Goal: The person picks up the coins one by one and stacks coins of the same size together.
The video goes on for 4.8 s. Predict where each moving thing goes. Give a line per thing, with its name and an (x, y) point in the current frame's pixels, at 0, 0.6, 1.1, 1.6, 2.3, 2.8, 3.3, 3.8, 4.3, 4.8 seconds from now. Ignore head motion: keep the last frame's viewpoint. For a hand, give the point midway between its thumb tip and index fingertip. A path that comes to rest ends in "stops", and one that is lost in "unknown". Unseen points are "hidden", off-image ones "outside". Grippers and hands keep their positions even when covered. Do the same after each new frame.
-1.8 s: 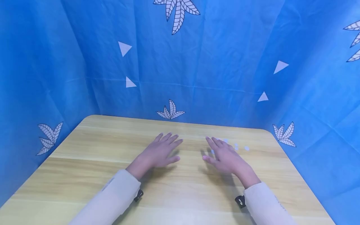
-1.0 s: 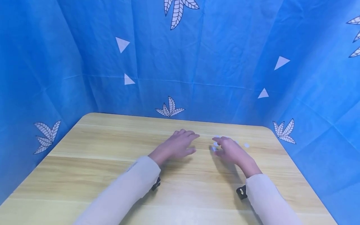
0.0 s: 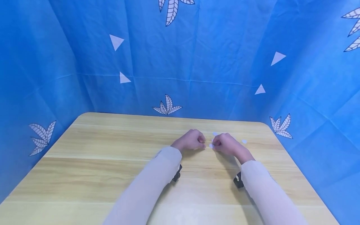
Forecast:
silver coin: (212, 146) (210, 146) (209, 146) (206, 148) (204, 151) (200, 153) (198, 155) (200, 155) stops
left hand: (203, 144) (208, 147) (207, 147) (204, 149) (200, 152) (196, 154) (195, 155) (196, 156) (197, 157) (197, 158)
right hand: (211, 147) (210, 147) (210, 147) (207, 149) (204, 152) (200, 154) (198, 156) (200, 157) (201, 158) (202, 159)

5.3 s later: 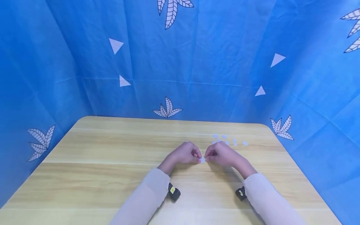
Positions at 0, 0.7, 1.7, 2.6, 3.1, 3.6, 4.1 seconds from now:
right hand: (205, 159) (218, 142) (217, 135) (214, 137) (213, 138) (213, 136) (215, 132)

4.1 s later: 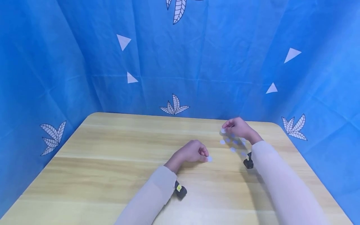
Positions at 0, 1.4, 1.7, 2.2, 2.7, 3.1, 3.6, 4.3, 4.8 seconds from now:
silver coin: (223, 131) (221, 147) (218, 153) (215, 155) (215, 156) (213, 159) (211, 158) stops
right hand: (223, 130) (220, 146) (217, 151) (215, 153) (215, 156) (213, 158) stops

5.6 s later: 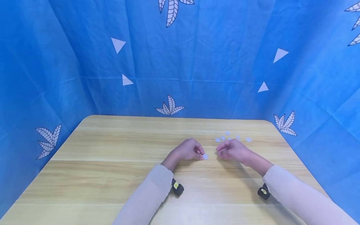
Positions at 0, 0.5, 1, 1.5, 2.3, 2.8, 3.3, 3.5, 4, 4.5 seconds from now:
silver coin: hidden hidden (227, 148) (228, 147) (227, 147) (227, 147) (227, 147) (227, 147) (225, 149) (221, 153)
right hand: (217, 153) (223, 152) (227, 150) (227, 147) (225, 147) (226, 148) (225, 147) (224, 146) (223, 148) (219, 152)

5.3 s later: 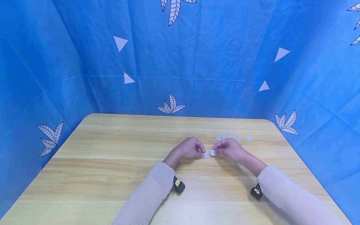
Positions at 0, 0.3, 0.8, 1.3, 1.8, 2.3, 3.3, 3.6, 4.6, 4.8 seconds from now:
right hand: (212, 152) (210, 153) (208, 154) (207, 154) (207, 153) (207, 154) (209, 152) (212, 150) (219, 140) (218, 140)

